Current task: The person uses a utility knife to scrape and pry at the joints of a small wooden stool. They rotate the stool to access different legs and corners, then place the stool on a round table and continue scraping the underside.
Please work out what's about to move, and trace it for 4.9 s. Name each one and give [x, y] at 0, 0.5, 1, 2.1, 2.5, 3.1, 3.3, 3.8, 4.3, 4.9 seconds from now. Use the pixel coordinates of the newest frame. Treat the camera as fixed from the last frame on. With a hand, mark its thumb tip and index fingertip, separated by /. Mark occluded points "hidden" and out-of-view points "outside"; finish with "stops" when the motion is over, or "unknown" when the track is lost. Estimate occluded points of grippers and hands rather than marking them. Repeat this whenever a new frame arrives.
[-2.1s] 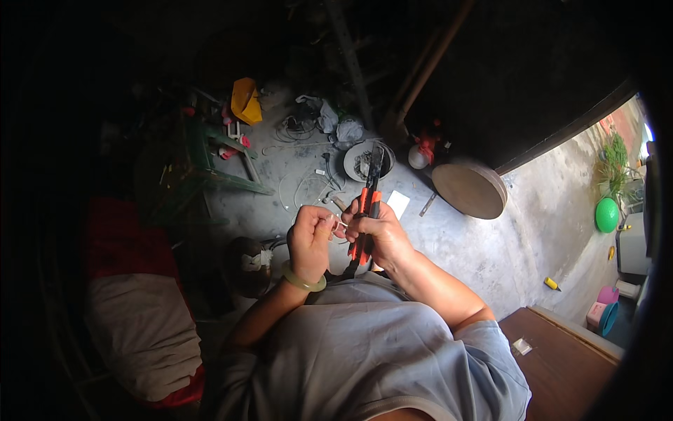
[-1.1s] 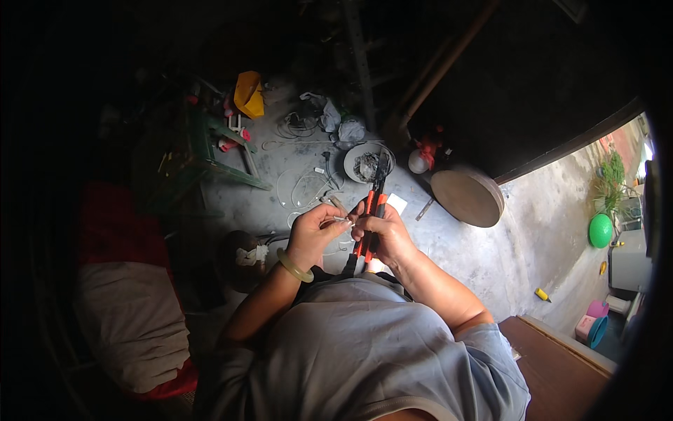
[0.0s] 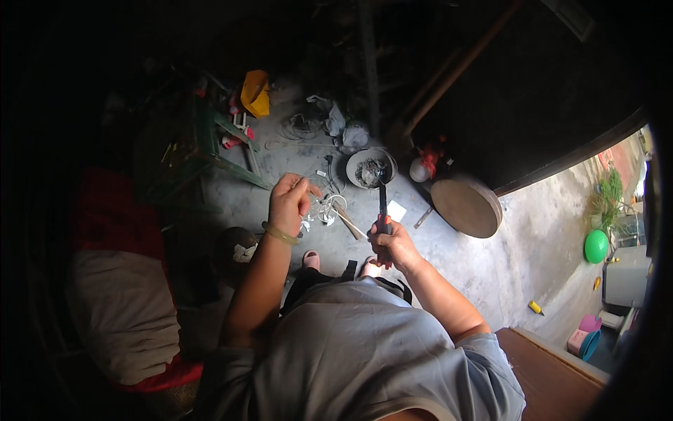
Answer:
orange and black utility knife: [384, 222] [374, 214] [381, 217] [366, 228] [369, 225] [375, 221] [397, 203] [373, 226] stops
thin white wire: [331, 205] [349, 238] [362, 243] [358, 242] [359, 240] [360, 240] [370, 243] [362, 236] [361, 243] [362, 250]
left hand: [306, 180]/[305, 185] [350, 223]/[351, 219] [359, 240]/[361, 235] [339, 224]/[348, 216] [338, 228]/[352, 214] [343, 231]/[355, 220] [350, 240]/[363, 222] [340, 222]/[356, 211] [339, 231]/[354, 214] [342, 237]/[354, 213]
right hand: [376, 239]/[374, 232] [357, 226]/[363, 213] [366, 233]/[370, 222] [378, 231]/[379, 228] [378, 223]/[382, 224] [384, 222]/[386, 219] [401, 211]/[402, 206] [383, 232]/[385, 225] [384, 228]/[386, 224] [384, 223]/[385, 218]

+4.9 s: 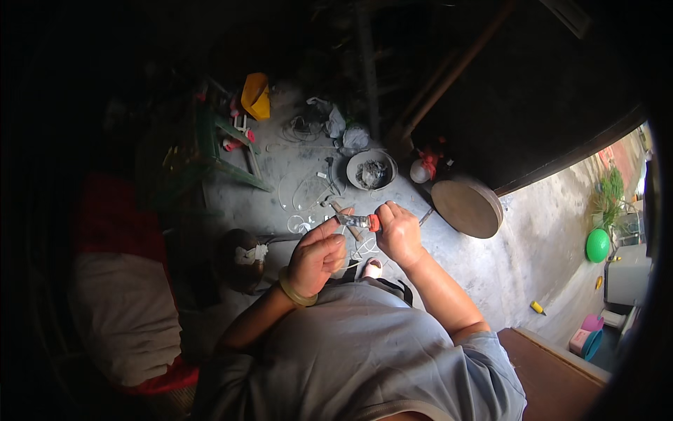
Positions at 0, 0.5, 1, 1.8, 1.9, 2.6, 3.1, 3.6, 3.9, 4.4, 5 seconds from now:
orange and black utility knife: [372, 222] [383, 202] [368, 206] [282, 169] [268, 161] [287, 126] [234, 137] [194, 149] [193, 144] hidden hidden
thin white wire: [360, 250] [344, 247] [336, 249] [262, 203] [248, 193] [244, 153] [223, 153] [183, 189] [181, 199] [180, 206] [183, 209]
left hand: [339, 238]/[352, 215] [328, 244]/[340, 221] [314, 243]/[327, 220] [257, 200]/[262, 208] [243, 190]/[247, 197] [238, 138]/[242, 145] [211, 157]/[215, 160] [181, 193]/[182, 195] [180, 203]/[180, 204] [181, 210]/[180, 214] [182, 213]/[182, 215]
right hand: [382, 224]/[383, 219] [388, 211]/[387, 206] [351, 221]/[354, 217] [267, 194]/[271, 189] [252, 184]/[256, 182] [277, 145]/[286, 123] [240, 149]/[235, 135] [198, 160]/[194, 144] [197, 146]/[195, 138] [195, 139]/[198, 129] [196, 138]/[196, 130]

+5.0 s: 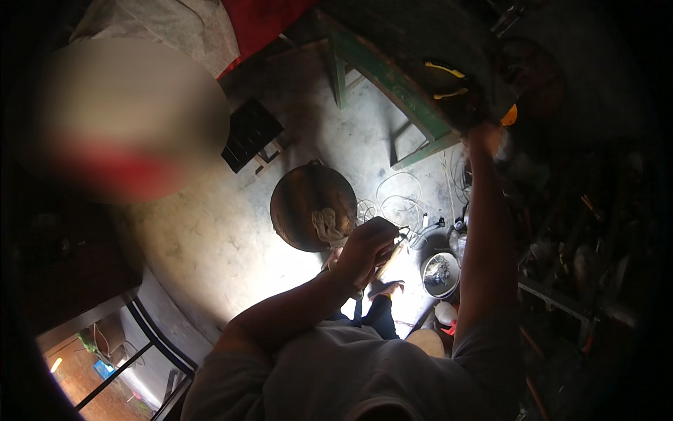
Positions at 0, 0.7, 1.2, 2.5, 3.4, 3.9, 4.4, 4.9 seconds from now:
orange and black utility knife: hidden hidden hidden [354, 341] [240, 311] [195, 272] [199, 284] [214, 310]
thin white wire: [403, 234] [396, 235] [385, 239] [344, 288] [279, 288] [244, 273] [228, 281] [227, 292]
left hand: [393, 233]/[391, 236] [388, 235]/[384, 238] [388, 235]/[377, 241] [336, 346]/[333, 350] [235, 294]/[229, 300] [190, 247]/[188, 255] [200, 270]/[197, 273] [219, 297]/[215, 298]
right hand: [474, 122]/[484, 116] [473, 124]/[482, 118] [469, 119]/[476, 116] [350, 346]/[350, 340] [233, 323]/[238, 308] [187, 280]/[193, 271] [191, 292]/[197, 285] [206, 316]/[211, 310]

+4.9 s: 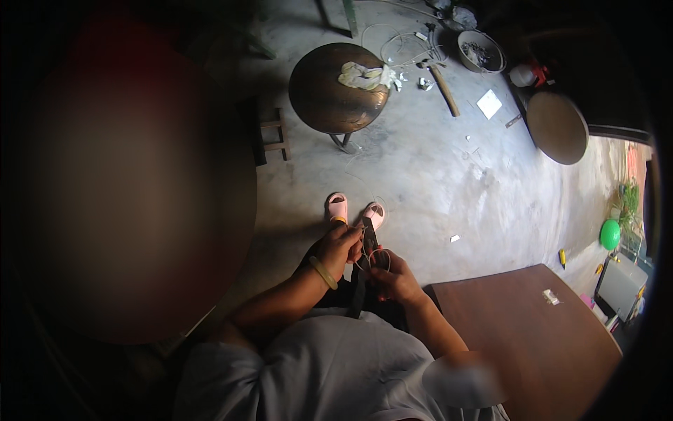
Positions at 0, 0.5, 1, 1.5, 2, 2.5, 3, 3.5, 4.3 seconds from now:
orange and black utility knife: [373, 253] [416, 245] [408, 220] [391, 170] [281, 196] [286, 183] [286, 183] [286, 167] [286, 166]
thin white wire: [375, 258] [390, 248] [384, 233] [412, 169] stops
left hand: [360, 229]/[359, 238] [387, 225]/[389, 229] [372, 210]/[375, 214] [325, 192]/[324, 184] [257, 159]/[258, 146] [269, 151]/[269, 135] [268, 149]/[270, 139] stops
right hand: [373, 269]/[371, 259] [409, 261]/[409, 249] [403, 232]/[406, 219] [392, 178]/[394, 166] [279, 199]/[284, 198] [285, 177]/[286, 181] [288, 176]/[292, 174] [282, 178]/[292, 164] [279, 175]/[291, 165]

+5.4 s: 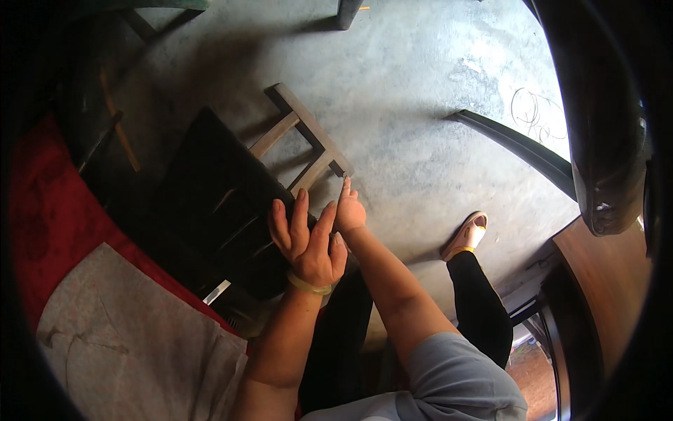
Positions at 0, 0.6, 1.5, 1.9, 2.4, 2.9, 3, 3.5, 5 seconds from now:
right hand: [343, 207]/[352, 178] [348, 216]/[360, 187] [345, 216]/[360, 187] [345, 217]/[360, 190] [341, 199]/[351, 174] [345, 207]/[358, 180] stops

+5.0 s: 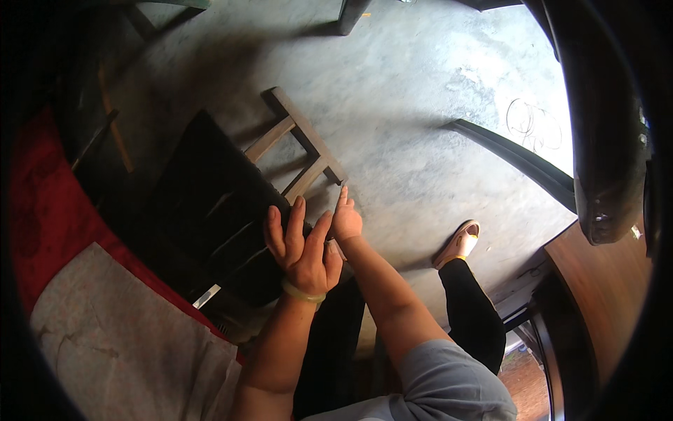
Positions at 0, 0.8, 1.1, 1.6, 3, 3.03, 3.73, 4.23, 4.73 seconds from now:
orange and black utility knife: [342, 187] [342, 184] [349, 194] [342, 193] [342, 191] [344, 189] [349, 185] [346, 187] [356, 195]
left hand: [335, 245]/[323, 214] [332, 242]/[325, 215] [335, 244]/[324, 214] [335, 243]/[325, 214] [334, 240]/[330, 227] stops
right hand: [339, 215]/[349, 186] [343, 207]/[350, 181] [352, 210]/[357, 185] [340, 218]/[350, 187] [347, 208]/[351, 185] [347, 207]/[351, 184] [353, 203]/[356, 181] stops

